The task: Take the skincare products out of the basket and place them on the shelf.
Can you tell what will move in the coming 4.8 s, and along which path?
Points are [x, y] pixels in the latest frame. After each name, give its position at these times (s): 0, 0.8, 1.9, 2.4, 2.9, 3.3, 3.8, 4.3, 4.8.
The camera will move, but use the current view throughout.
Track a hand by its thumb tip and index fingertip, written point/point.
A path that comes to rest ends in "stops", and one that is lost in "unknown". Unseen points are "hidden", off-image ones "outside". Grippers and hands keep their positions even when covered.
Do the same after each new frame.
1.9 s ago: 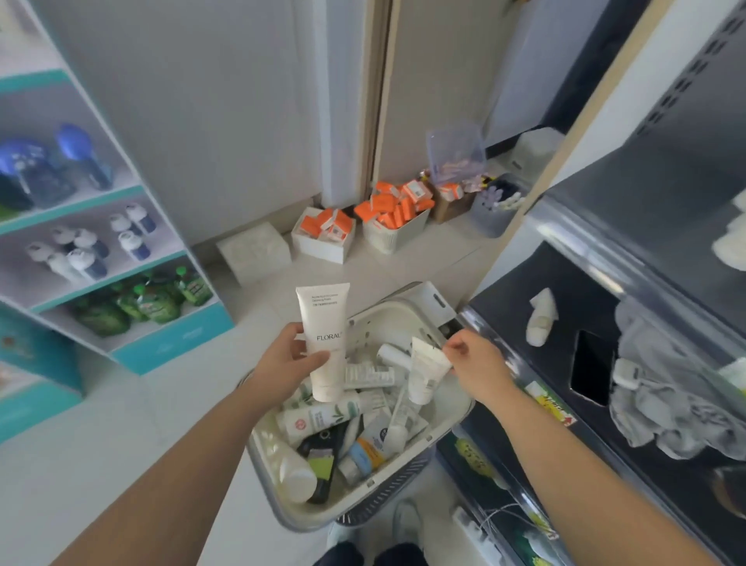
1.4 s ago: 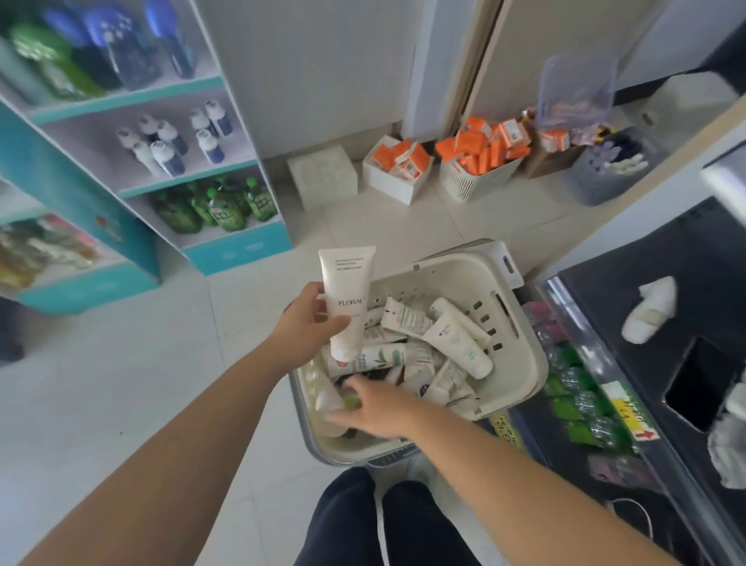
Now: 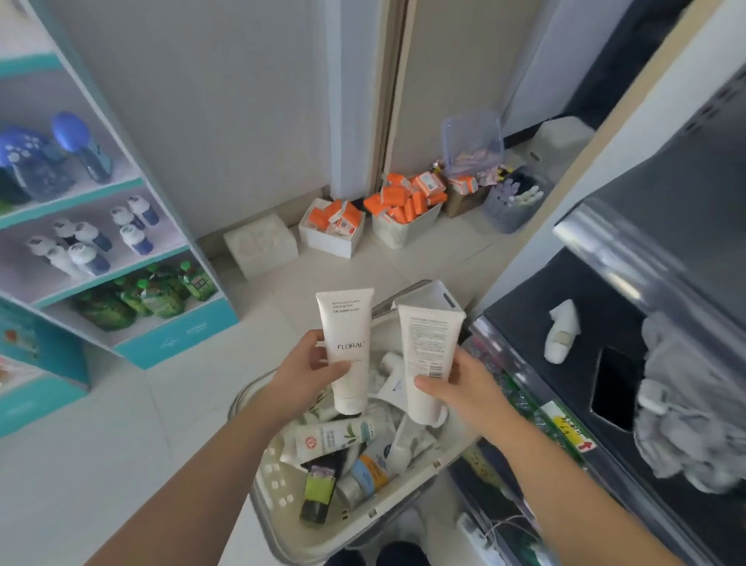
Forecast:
large white Floral tube: [347, 348] outside outside stops
large white Floral tube: [428, 359] outside outside stops
left hand: [350, 362]/[340, 337] outside outside outside [613, 443]/[649, 369] [378, 436]/[391, 371] [320, 444]/[333, 394] [329, 455]/[328, 407] [336, 434]/[319, 393]
right hand: [415, 382]/[418, 348] outside outside outside outside [453, 465]/[470, 394] [405, 428]/[415, 391] [380, 435]/[376, 415] [370, 437]/[367, 415]

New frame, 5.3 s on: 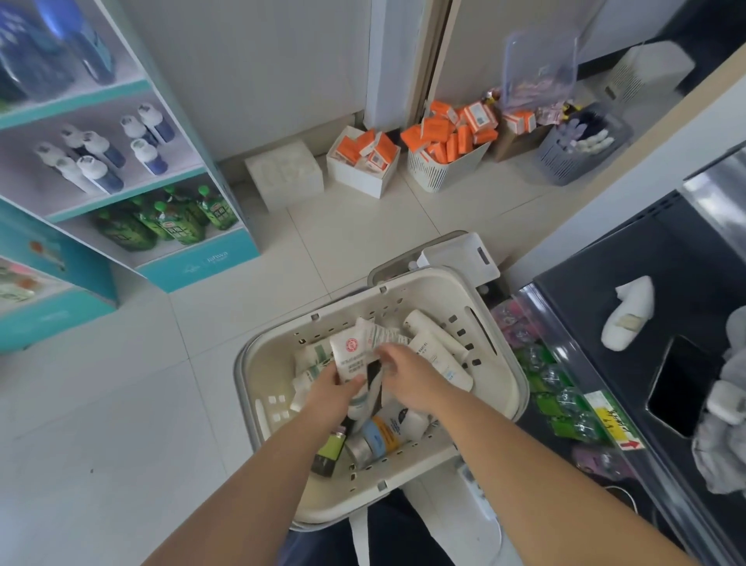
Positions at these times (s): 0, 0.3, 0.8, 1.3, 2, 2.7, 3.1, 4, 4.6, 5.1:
white tube with red logo and green leaves: [351, 364] [326, 368] [304, 370] [300, 372] [370, 321] outside hidden hidden outside outside
white tube with red logo and green leaves: [310, 380] [310, 380] [310, 380] [319, 369] [482, 468] hidden hidden hidden hidden hidden
white tube with red logo and green leaves: [382, 336] [372, 340] [392, 341] [390, 355] stops
left hand: [363, 376]/[361, 366] [338, 379]/[333, 370] [314, 390]/[304, 385] [313, 394]/[303, 388] [375, 306]/[381, 295] outside unknown
right hand: [383, 375]/[372, 353] [394, 356]/[390, 330] [389, 377]/[376, 362] [347, 359]/[356, 354] [470, 329]/[476, 320] outside unknown

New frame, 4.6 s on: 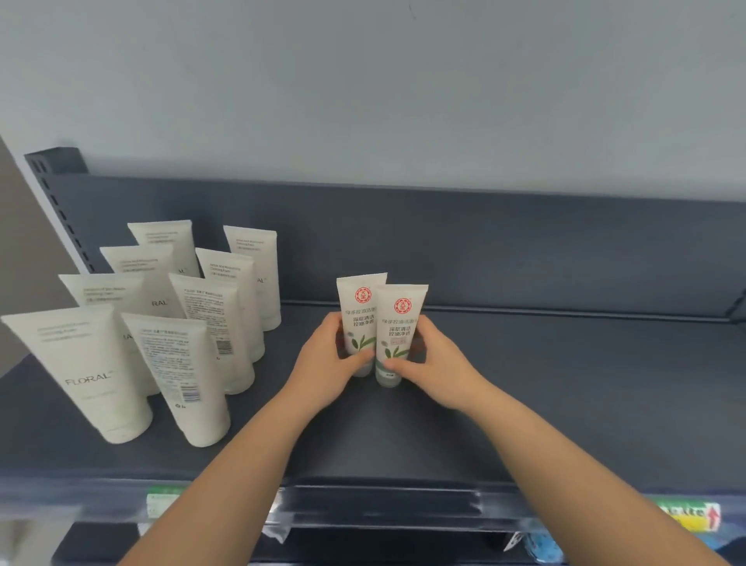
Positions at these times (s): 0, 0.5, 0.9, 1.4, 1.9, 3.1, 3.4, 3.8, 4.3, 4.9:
white tube with red logo and green leaves: [360, 322] [345, 287] [344, 281] [346, 275] stops
white tube with red logo and green leaves: [396, 333] [388, 294] [385, 290] [387, 280] stops
left hand: [372, 351]/[361, 317] [348, 314]/[336, 285] [355, 322]/[326, 293] [356, 372]/[330, 331] [333, 462]/[310, 406] outside outside outside outside outside
right hand: [384, 360]/[391, 320] [381, 319]/[389, 293] [390, 336]/[394, 311] [382, 365]/[386, 340] [338, 448]/[355, 383] outside outside outside outside outside

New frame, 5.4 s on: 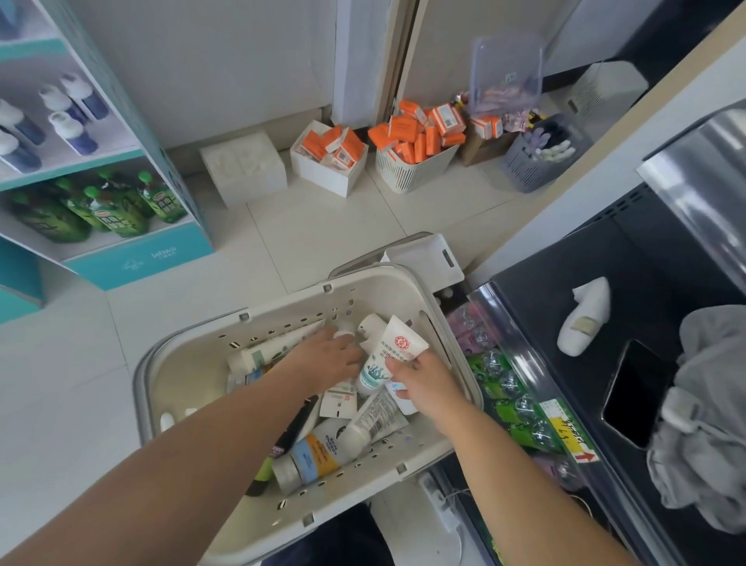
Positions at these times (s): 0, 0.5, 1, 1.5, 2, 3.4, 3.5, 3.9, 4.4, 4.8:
white tube with red logo and green leaves: [342, 387] [344, 388] [356, 356] [332, 302] outside hidden hidden hidden hidden hidden
white tube with red logo and aloe print: [390, 355] [392, 354] [416, 339] [424, 334] outside hidden hidden hidden hidden hidden
left hand: [325, 371]/[359, 359] [337, 352]/[367, 349] [327, 345]/[338, 353] [330, 294]/[348, 307] outside/[733, 360] outside outside outside outside outside
right hand: [385, 360]/[386, 351] [390, 356]/[390, 346] [401, 354]/[397, 334] [434, 335]/[426, 316] outside unknown

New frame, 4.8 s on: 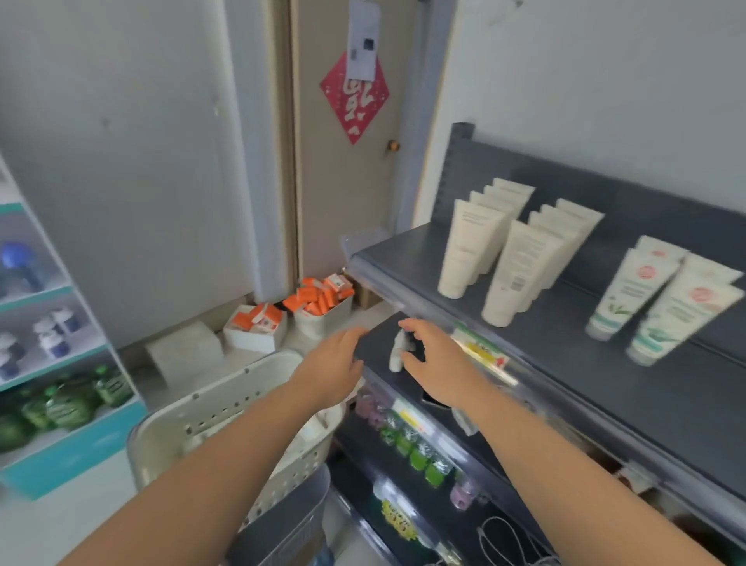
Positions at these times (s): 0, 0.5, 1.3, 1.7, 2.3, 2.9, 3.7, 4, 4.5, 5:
white tube with red logo and green leaves: hidden hidden [222, 420] [227, 428] [226, 374] [279, 322] [553, 300] [624, 303] [612, 303] [612, 304]
white tube with red logo and green leaves: hidden hidden [273, 437] [260, 445] [255, 372] [294, 378] [598, 325] [681, 338] [671, 334] [669, 333]
left hand: [359, 359]/[365, 327] [230, 380]/[240, 355] [203, 466]/[208, 433] [204, 455]/[202, 441] [234, 386]/[245, 397] [276, 372]/[285, 348] [559, 318]/[563, 296] [625, 322]/[621, 297] [615, 324]/[599, 297] [576, 357]/[570, 310]
right hand: [403, 351]/[400, 319] [273, 361]/[273, 339] [287, 472]/[272, 465] [268, 457]/[261, 444] [275, 359]/[268, 361] [308, 387]/[305, 388] [578, 346]/[581, 314] [664, 352]/[678, 332] [646, 350]/[665, 338] [674, 403]/[686, 367]

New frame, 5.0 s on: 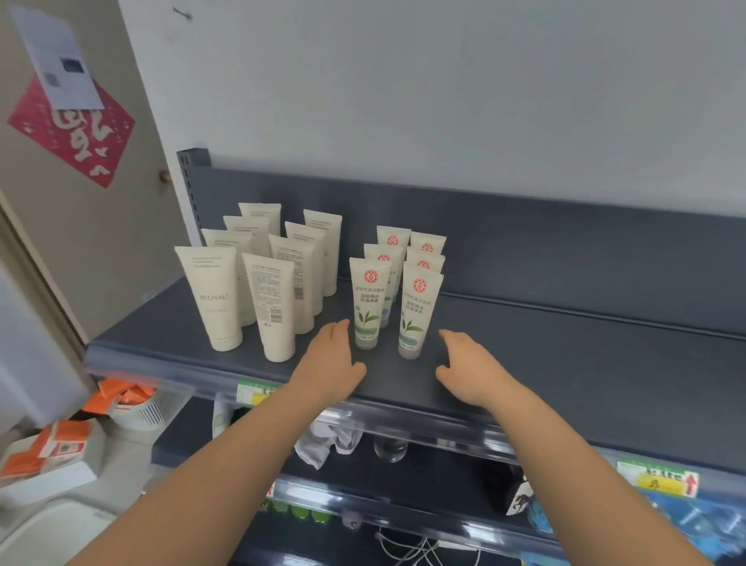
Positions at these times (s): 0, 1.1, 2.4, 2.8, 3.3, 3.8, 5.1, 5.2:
white tube with red logo and green leaves: hidden hidden outside outside outside outside [35, 549] [39, 534]
left hand: [359, 361]/[344, 316] outside/[24, 470] outside outside outside outside outside outside
right hand: [439, 366]/[441, 328] [136, 481]/[129, 422] outside outside outside outside outside/[35, 546] [32, 563]/[43, 526]

